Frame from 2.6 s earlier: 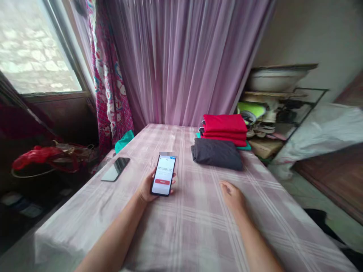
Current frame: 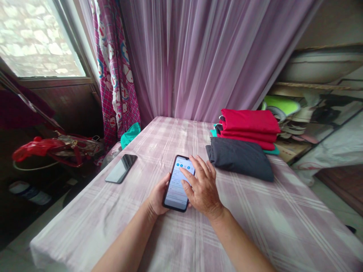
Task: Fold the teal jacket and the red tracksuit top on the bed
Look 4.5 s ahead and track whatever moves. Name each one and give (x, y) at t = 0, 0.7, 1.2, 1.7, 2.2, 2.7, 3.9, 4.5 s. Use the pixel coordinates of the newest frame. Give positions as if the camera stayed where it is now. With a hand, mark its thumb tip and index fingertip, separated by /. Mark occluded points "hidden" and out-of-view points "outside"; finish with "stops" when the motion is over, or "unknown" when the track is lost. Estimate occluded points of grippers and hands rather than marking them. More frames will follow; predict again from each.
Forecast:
smartphone in tan case: (179, 184) (177, 178) (144, 158) (123, 164) (122, 165) (122, 166) (118, 170) (118, 170)
dark grey striped garment: (240, 158) (240, 158) (240, 158) (240, 158) (240, 158) (238, 156) (216, 116) (185, 174)
left hand: (171, 174)/(188, 177) (168, 171)/(183, 173) (152, 162)/(146, 155) (131, 164)/(123, 165) (131, 165)/(122, 164) (132, 165)/(123, 159) (148, 159)/(149, 154) (137, 156)/(138, 152)
right hand: (183, 179)/(179, 168) (192, 169)/(189, 156) (224, 186)/(221, 177) (226, 186)/(223, 179) (227, 186)/(223, 180) (240, 169)/(236, 157) (226, 89)/(235, 80) (213, 148)/(211, 144)

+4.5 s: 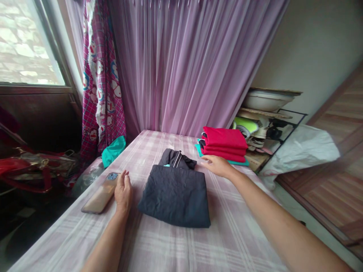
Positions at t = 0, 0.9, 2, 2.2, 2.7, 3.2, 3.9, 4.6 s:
dark grey striped garment: (176, 190) (175, 206) (172, 148) (171, 139) (155, 139) (141, 133) stops
red and black tracksuit top: (225, 137) (225, 137) (225, 137) (225, 137) (225, 137) (225, 137) (205, 181) (203, 212)
right hand: (201, 164)/(198, 160) (178, 164)/(181, 158) unknown

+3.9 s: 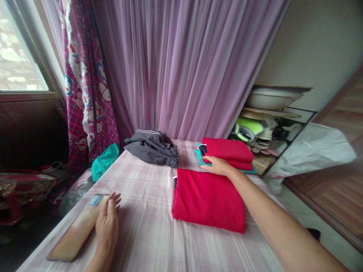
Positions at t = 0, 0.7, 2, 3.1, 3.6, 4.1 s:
red and black tracksuit top: (209, 199) (209, 244) (159, 147) (146, 157) stops
red tracksuit garment: (228, 150) (228, 150) (228, 150) hidden (164, 136) (164, 136)
red tracksuit garment: (233, 163) (233, 163) (233, 163) hidden (224, 154) (204, 127)
right hand: (199, 168)/(200, 163) (204, 185)/(202, 185) (180, 144)/(179, 137) unknown

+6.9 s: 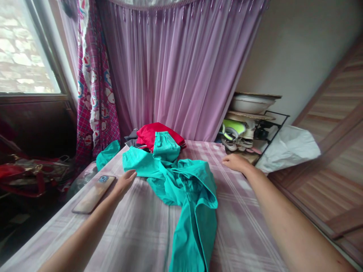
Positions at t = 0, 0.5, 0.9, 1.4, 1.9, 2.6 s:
teal jacket: (183, 189) (182, 190) (180, 192) (174, 183) (176, 195) (171, 197)
left hand: (138, 172)/(138, 171) (166, 168)/(158, 162) (145, 179)/(148, 173) (133, 152)/(130, 153) (120, 162)/(115, 154) (142, 174)/(141, 170)
right hand: (221, 162)/(219, 164) (191, 179)/(193, 176) (182, 157)/(183, 154) (209, 138)/(208, 139) (214, 163)/(216, 162) (184, 174)/(185, 167)

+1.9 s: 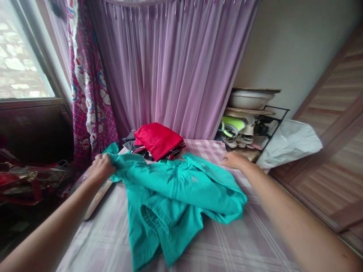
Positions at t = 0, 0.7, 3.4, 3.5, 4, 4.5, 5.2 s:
teal jacket: (176, 195) (172, 197) (170, 183) (169, 183) (169, 182) (172, 180) (173, 181)
left hand: (117, 164)/(112, 156) (141, 175)/(140, 172) (129, 190)/(128, 184) (128, 188)/(127, 183) (127, 188)/(128, 183) (129, 188)/(126, 184) (126, 192)/(125, 189)
right hand: (214, 161)/(216, 160) (184, 173)/(185, 166) (226, 168)/(226, 164) unknown

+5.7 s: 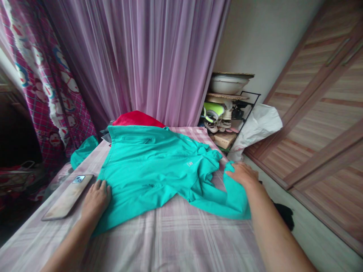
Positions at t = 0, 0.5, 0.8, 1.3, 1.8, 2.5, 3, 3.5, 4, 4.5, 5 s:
teal jacket: (156, 170) (158, 169) (159, 168) (163, 172) (164, 173) (158, 170) (168, 173) (157, 172) (150, 162) (162, 171) (160, 171)
left hand: (110, 185)/(108, 181) (110, 185)/(107, 181) (111, 184)/(108, 183) (110, 187)/(106, 184) (105, 181)/(102, 184) (127, 134)/(128, 125) unknown
right hand: (228, 170)/(230, 168) (206, 175)/(207, 174) (216, 180)/(217, 180) (213, 163)/(214, 162) (210, 167)/(212, 168) (180, 131)/(179, 128) (160, 143)/(156, 135) (180, 130)/(178, 133) (178, 115)/(183, 110) (183, 170)/(183, 163) (198, 172)/(198, 164)

